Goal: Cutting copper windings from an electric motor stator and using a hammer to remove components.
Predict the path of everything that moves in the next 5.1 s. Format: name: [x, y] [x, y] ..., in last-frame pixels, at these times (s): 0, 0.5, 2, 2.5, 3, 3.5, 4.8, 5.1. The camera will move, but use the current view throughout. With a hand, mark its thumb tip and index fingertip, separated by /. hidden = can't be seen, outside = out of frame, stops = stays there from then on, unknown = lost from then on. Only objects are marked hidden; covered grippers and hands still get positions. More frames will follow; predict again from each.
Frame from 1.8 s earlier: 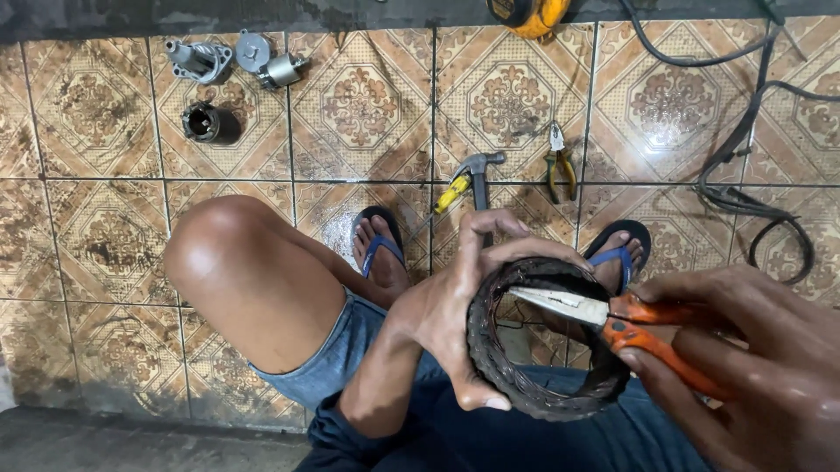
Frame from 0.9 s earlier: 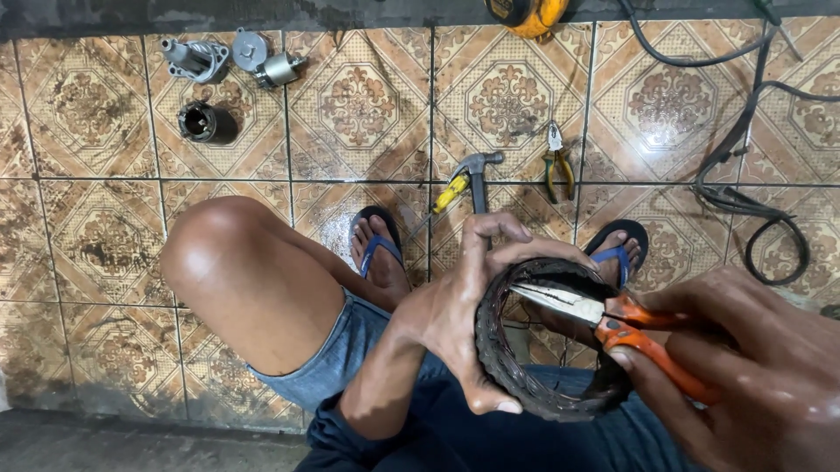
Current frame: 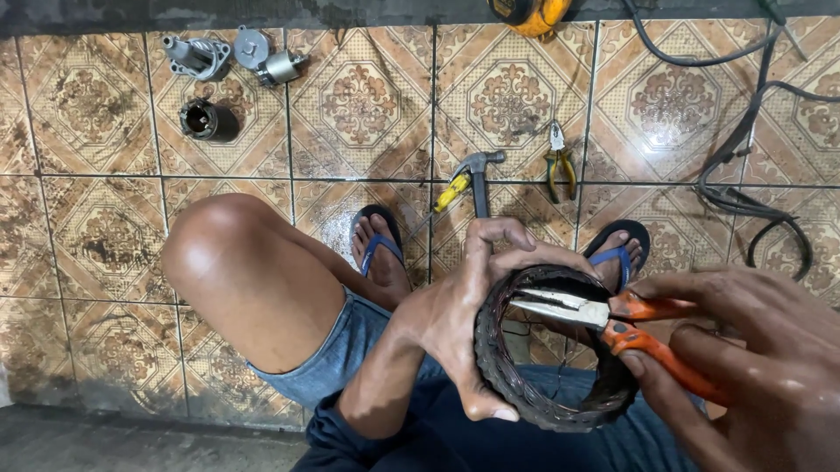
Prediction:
ring-shaped motor stator with copper windings: [556, 347] [551, 344] [532, 349] [512, 298] [522, 228] [540, 235] stops
orange-handled long-nose pliers: [617, 321] [612, 320] [734, 256] [746, 230] [760, 199] [679, 202] [661, 222] [658, 224]
left hand: [514, 416]/[495, 222] [510, 412]/[524, 232] [458, 252]/[498, 235] [420, 336]/[491, 171] [424, 243]/[501, 153] [448, 231]/[521, 169] [453, 218]/[509, 180] [456, 223]/[509, 179]
right hand: [619, 352]/[627, 329] [616, 352]/[644, 358] [761, 279]/[739, 294] unknown

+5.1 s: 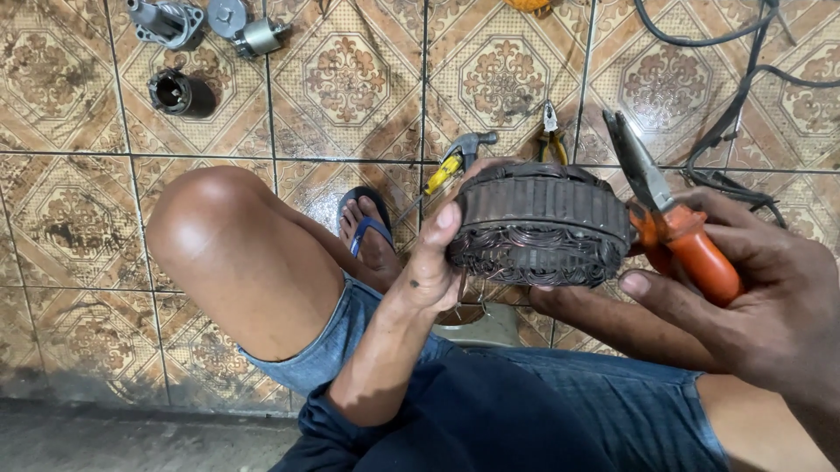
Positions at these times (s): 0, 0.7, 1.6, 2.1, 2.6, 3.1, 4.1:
ring-shaped motor stator with copper windings: [538, 226] [535, 227] [524, 210] [504, 178] [449, 209] [491, 190] [491, 190]
orange-handled long-nose pliers: [663, 212] [656, 219] [638, 158] [585, 168] [591, 165] stops
claw hammer with black handle: [470, 152] [470, 152] [470, 152] [470, 152] [470, 152] [561, 181] [758, 220]
yellow-handled screwdriver: [440, 177] [440, 177] [440, 177] [440, 177] [440, 177] [473, 229] [461, 182]
left hand: [456, 211]/[508, 165] [452, 218]/[522, 167] [459, 187]/[511, 174] [481, 153]/[480, 135] [452, 177]/[429, 185] [482, 172]/[439, 195] [445, 177]/[439, 155]
right hand: [624, 281]/[646, 281] [674, 238]/[612, 233] [630, 186]/[641, 203] [546, 182]/[558, 176] [460, 242]/[483, 216] [519, 186]/[534, 180] [602, 150]/[597, 152]

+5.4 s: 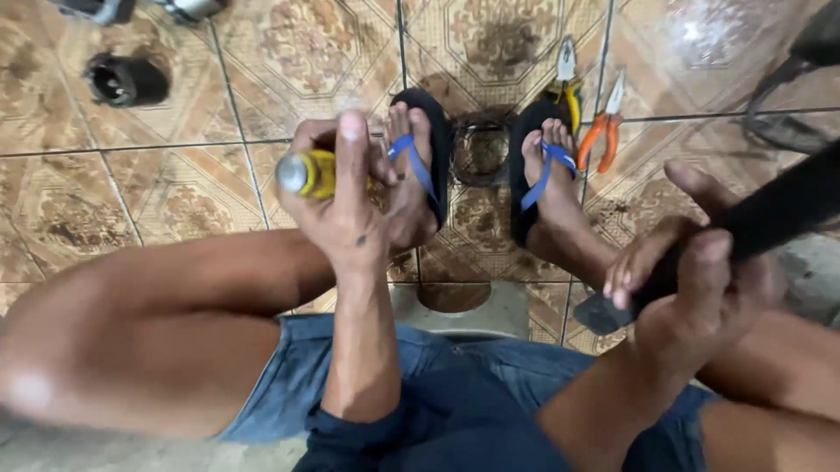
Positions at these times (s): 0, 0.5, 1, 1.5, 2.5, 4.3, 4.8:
claw hammer with black handle: [748, 229] [643, 184] [638, 219] [655, 210] [651, 200] [463, 271] [591, 273]
yellow-handled screwdriver: [315, 174] [419, 77] [433, 98] [465, 100] [455, 110] [463, 212] [468, 205]
left hand: [352, 118]/[361, 147] [421, 126]/[441, 167] [448, 136]/[444, 171] [493, 136]/[484, 163] [487, 128]/[458, 175] [507, 192]/[491, 213] [519, 183]/[489, 211]
right hand: [713, 230]/[685, 169] [680, 157]/[673, 144] [665, 172]/[659, 158] [685, 174]/[670, 156] [679, 170]/[671, 154] [527, 251]/[547, 235] [582, 288]/[633, 251]

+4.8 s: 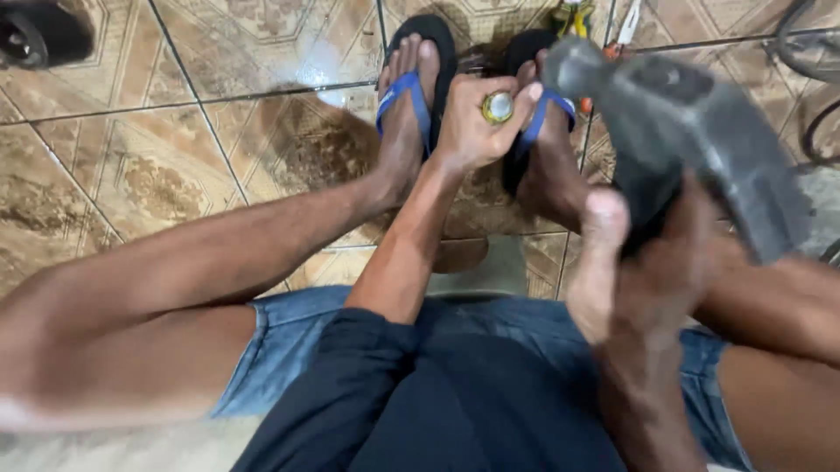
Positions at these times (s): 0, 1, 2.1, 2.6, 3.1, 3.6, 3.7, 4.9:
claw hammer with black handle: [656, 170] [642, 177] [703, 212] [694, 161] [689, 129] [620, 148] [593, 135] [609, 140]
yellow-handled screwdriver: [497, 108] [492, 116] [458, 117] [447, 71] [463, 60] [488, 70] [484, 77] [479, 103]
left hand: [537, 89]/[500, 123] [526, 100]/[488, 127] [507, 96]/[470, 125] [501, 49]/[456, 95] [512, 40]/[470, 85] [531, 56]/[514, 93] [530, 60]/[530, 88] [509, 93]/[481, 113]
right hand: [609, 197]/[663, 159] [618, 206]/[624, 179] [651, 211]/[642, 198] [665, 170]/[645, 164] [658, 141]/[651, 149] [565, 172]/[605, 141] [559, 183]/[549, 155] [553, 138]/[574, 108]

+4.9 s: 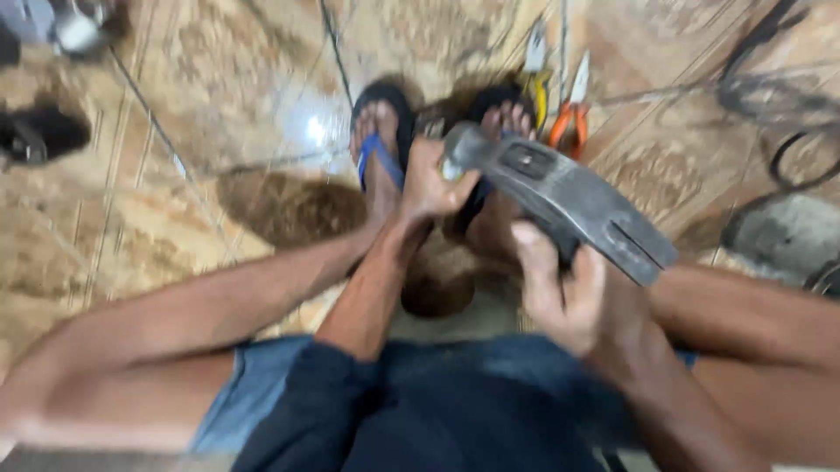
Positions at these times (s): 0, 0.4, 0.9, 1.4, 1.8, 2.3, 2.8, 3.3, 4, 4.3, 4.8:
claw hammer with black handle: [558, 216] [533, 172] [668, 185] [678, 192] [649, 169] [632, 163] [543, 197] [533, 236] [654, 196] [645, 185] [639, 185]
yellow-handled screwdriver: [450, 169] [455, 173] [431, 125] [427, 106] [420, 96] [437, 109] [451, 161] [461, 173] [379, 143] [407, 128] [389, 111]
left hand: [477, 159]/[453, 177] [486, 150]/[466, 171] [464, 99]/[440, 141] [465, 76]/[438, 123] [461, 69]/[435, 119] [472, 87]/[443, 130] [481, 149]/[466, 170] [498, 165]/[475, 181] [415, 104]/[407, 160] [445, 92]/[418, 143] [430, 72]/[414, 132]
right hand: [505, 218]/[526, 185] [520, 176]/[542, 158] [633, 199]/[625, 211] [637, 218]/[628, 214] [608, 185]/[608, 194] [598, 174]/[593, 191] [534, 223]/[523, 196] [559, 220]/[526, 184] [650, 196]/[632, 189] [644, 178]/[637, 172] [642, 177]/[634, 174]

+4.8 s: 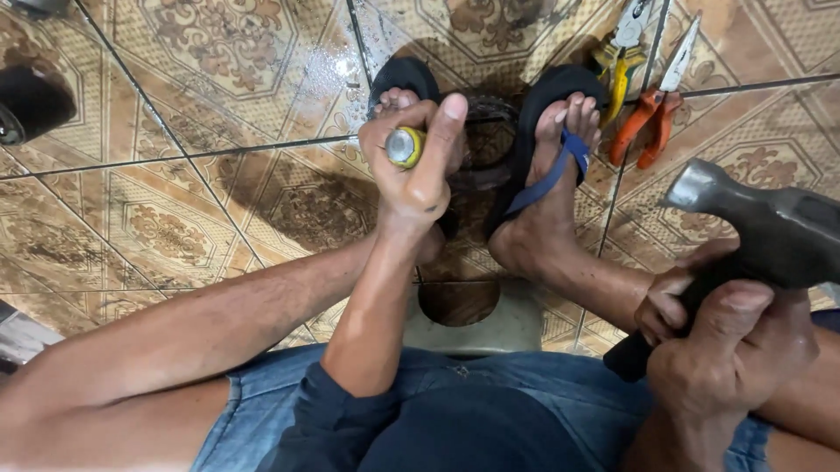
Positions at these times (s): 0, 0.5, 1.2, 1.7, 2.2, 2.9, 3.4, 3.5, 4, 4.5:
claw hammer with black handle: [735, 269] [726, 266] [749, 272] [763, 306] [754, 308] [757, 309] [764, 302] [747, 308] [751, 310] [762, 308]
yellow-handled screwdriver: [403, 147] [434, 130] [473, 124] [445, 116] [459, 115] [476, 119] [452, 101] [454, 104] [469, 100] [502, 101]
left hand: [461, 100]/[435, 171] [484, 93]/[450, 152] [529, 96]/[481, 149] [514, 79]/[474, 150] [511, 83]/[476, 140] [530, 89]/[484, 142] [518, 61]/[489, 137] [514, 64]/[497, 130] [519, 69]/[477, 128] [547, 78]/[506, 131]
right hand: [747, 274]/[727, 240] [737, 283]/[742, 225] [749, 284]/[745, 233] [795, 329]/[754, 312] [774, 331]/[723, 322] [776, 329]/[719, 305] [777, 323]/[739, 309] [765, 322]/[719, 325] [764, 329]/[715, 289] [771, 323]/[718, 339]

